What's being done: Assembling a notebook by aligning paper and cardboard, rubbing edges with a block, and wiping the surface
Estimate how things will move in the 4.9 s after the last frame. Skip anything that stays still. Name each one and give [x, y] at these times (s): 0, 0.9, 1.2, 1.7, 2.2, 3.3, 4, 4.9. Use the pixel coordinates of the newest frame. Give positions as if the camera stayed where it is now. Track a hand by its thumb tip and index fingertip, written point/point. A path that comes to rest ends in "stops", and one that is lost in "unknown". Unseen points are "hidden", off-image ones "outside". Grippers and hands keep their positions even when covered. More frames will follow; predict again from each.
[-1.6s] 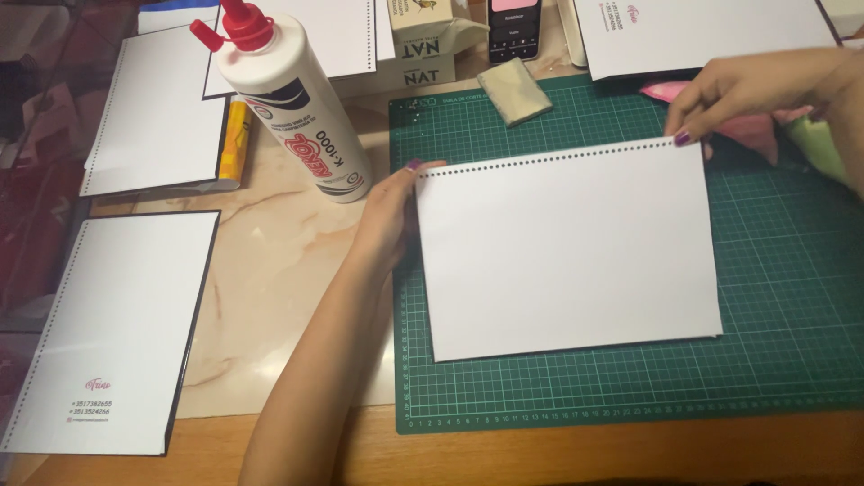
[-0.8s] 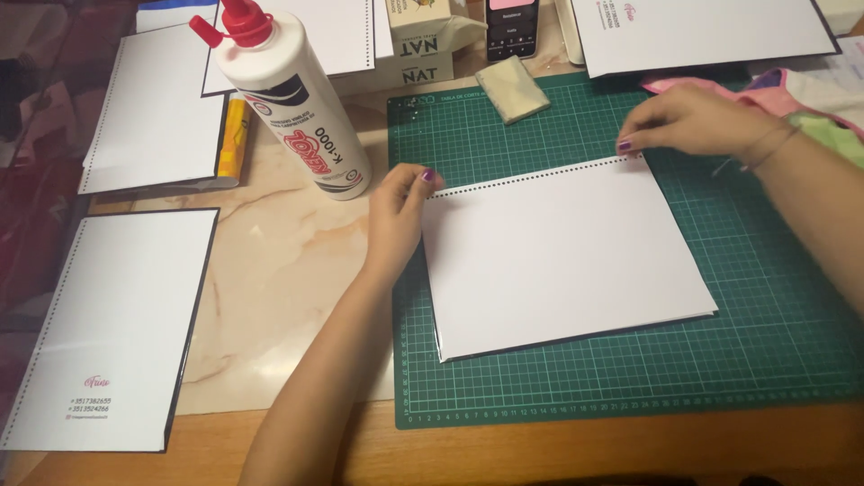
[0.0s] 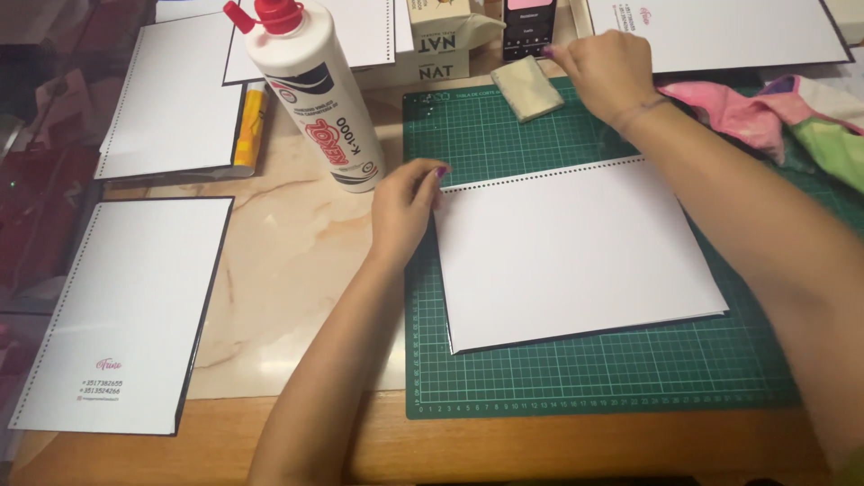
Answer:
beige rubbing block: [527, 88] [505, 127] [534, 162] [531, 195] [528, 227] [463, 210] [469, 258] [489, 318]
left hand: [435, 172]/[448, 173] [461, 113]/[490, 101] [453, 49]/[468, 25] [522, 180]/[533, 115] [525, 183]/[527, 111] [467, 189]/[468, 119] stops
right hand: [549, 47]/[583, 77] [509, 127]/[507, 104] [536, 170]/[529, 122] [556, 202]/[528, 191] [541, 237]/[520, 225] [470, 213]/[457, 205] [468, 268]/[461, 263] [506, 323]/[486, 315]

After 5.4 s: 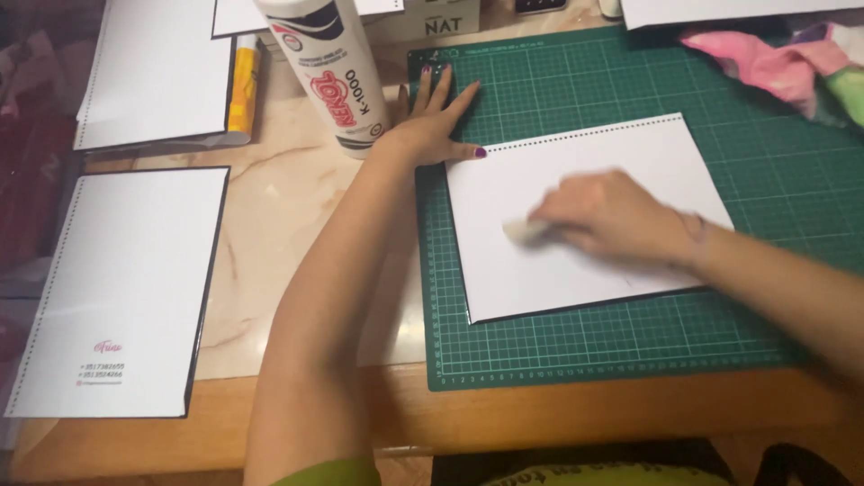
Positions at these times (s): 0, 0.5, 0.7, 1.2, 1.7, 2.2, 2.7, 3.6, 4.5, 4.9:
beige rubbing block: [532, 227] [549, 144] [531, 157] [564, 274] [567, 230] [621, 147] [603, 141] [619, 171] [668, 151] [780, 84]
left hand: [480, 157]/[476, 83] [514, 128]/[518, 51] [525, 136]/[539, 62] [525, 140]/[539, 73] [525, 140]/[535, 76] [576, 124]/[594, 50] [589, 131]/[604, 60] [598, 133]/[605, 64] [650, 126]/[670, 49] [650, 89]/[651, 90]
right hand: [542, 233]/[531, 224] [568, 152]/[548, 140] [547, 164]/[523, 153] [582, 286]/[557, 272] [604, 230]/[553, 228] [644, 161]/[615, 145] [619, 146]/[594, 142] [629, 174]/[607, 168] [689, 161]/[662, 146] [794, 109]/[784, 83]

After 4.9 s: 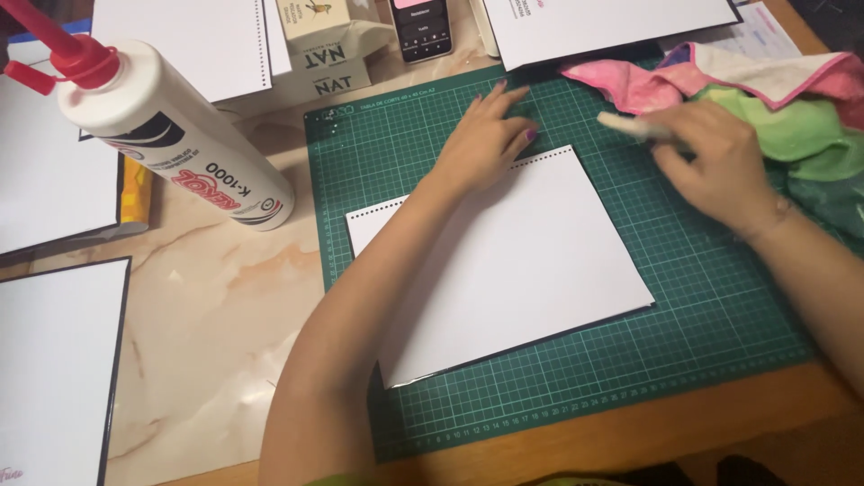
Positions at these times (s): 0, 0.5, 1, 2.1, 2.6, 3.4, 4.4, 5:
white hole-punched sheet on black-edged cover board: [493, 262] [493, 262] [493, 262] [504, 246] [490, 239] [491, 236] [479, 258] [482, 272]
left hand: [532, 134]/[538, 132] [509, 144]/[513, 136] [329, 240]/[323, 205] [327, 244]/[315, 205] [565, 114]/[550, 119] [572, 111]/[559, 123] [536, 147]/[527, 153] [508, 169]/[535, 169]
right hand: [660, 143]/[644, 122] [643, 124]/[648, 64] [608, 170]/[607, 140] [593, 143]/[598, 99] [607, 126]/[630, 58] [601, 113]/[606, 102] [617, 148]/[635, 112] [629, 132]/[627, 100]

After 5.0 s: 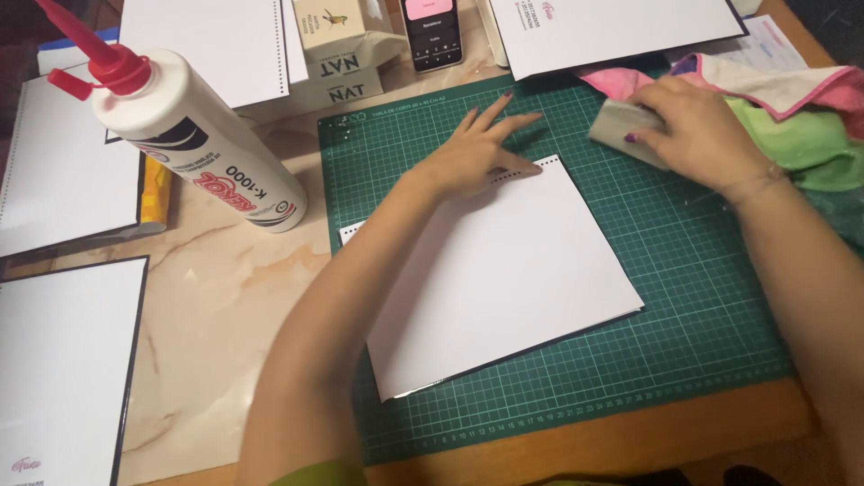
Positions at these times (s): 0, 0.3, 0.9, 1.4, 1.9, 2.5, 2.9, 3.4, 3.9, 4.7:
beige rubbing block: [630, 134] [610, 134] [528, 203] [518, 193] [539, 223] [532, 212] [577, 281] [579, 289] [537, 253] [610, 272]
left hand: [513, 172]/[540, 172] [479, 163]/[540, 166] [500, 176]/[531, 166] [503, 184]/[535, 166] [506, 187]/[537, 166] [507, 190]/[537, 167] [504, 186]/[537, 167] [507, 187]/[539, 166] [507, 188]/[538, 169] [544, 231]/[560, 202]
right hand: [633, 137]/[631, 107] [621, 140]/[617, 111] [544, 212]/[528, 203] [562, 195]/[523, 192] [560, 223]/[537, 217] [550, 213]/[529, 207] [594, 282]/[574, 276] [601, 280]/[574, 284] [562, 245]/[520, 252] [609, 286]/[590, 308]

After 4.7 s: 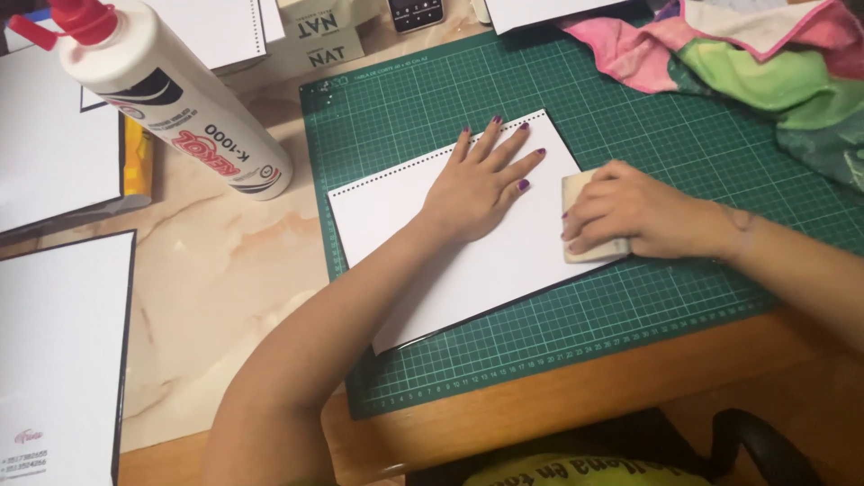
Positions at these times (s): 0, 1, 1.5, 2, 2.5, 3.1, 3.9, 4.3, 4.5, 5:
beige rubbing block: [593, 216] [605, 245] [611, 252] [618, 249] [617, 247] [602, 160] [494, 157] [461, 261] [481, 264] [553, 239]
left hand: [528, 182]/[544, 154] [529, 180]/[542, 150] [531, 181]/[543, 152] [529, 181]/[544, 152] [528, 181]/[543, 152] [504, 166]/[525, 128] [439, 200]/[441, 163] [430, 202]/[446, 169] stops
right hand: [593, 232]/[575, 255] [621, 244]/[594, 244] [631, 250]/[601, 251] [635, 249]/[609, 250] [629, 253]/[606, 249] [589, 159]/[576, 133] [477, 143]/[485, 123] [478, 252]/[440, 263] [487, 298]/[467, 312] [563, 272]/[549, 288]

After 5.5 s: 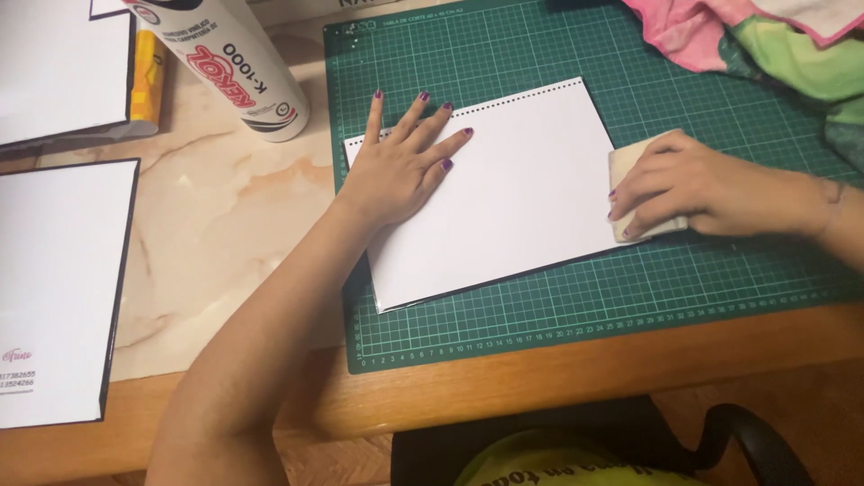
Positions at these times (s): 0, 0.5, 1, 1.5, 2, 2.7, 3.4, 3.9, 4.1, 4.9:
beige rubbing block: [645, 186] [579, 201] [567, 212] [492, 226] [453, 240] [475, 173] [432, 242] [385, 257] [381, 258] [363, 246]
left hand: [450, 162]/[472, 131] [448, 161]/[469, 131] [448, 162]/[468, 130] [448, 160]/[468, 130] [448, 162]/[467, 130] [549, 238]/[544, 197] [604, 308]/[566, 248] [600, 309]/[569, 255] [602, 311]/[569, 256] [616, 301]/[553, 215]
right hand: [648, 219]/[626, 240] [574, 243]/[571, 258] [569, 250]/[544, 263] [494, 260]/[481, 278] [451, 262]/[441, 289] [492, 156]/[452, 191] [441, 279]/[429, 286] [393, 296]/[385, 300] [386, 294]/[381, 303] [363, 288]/[368, 298]

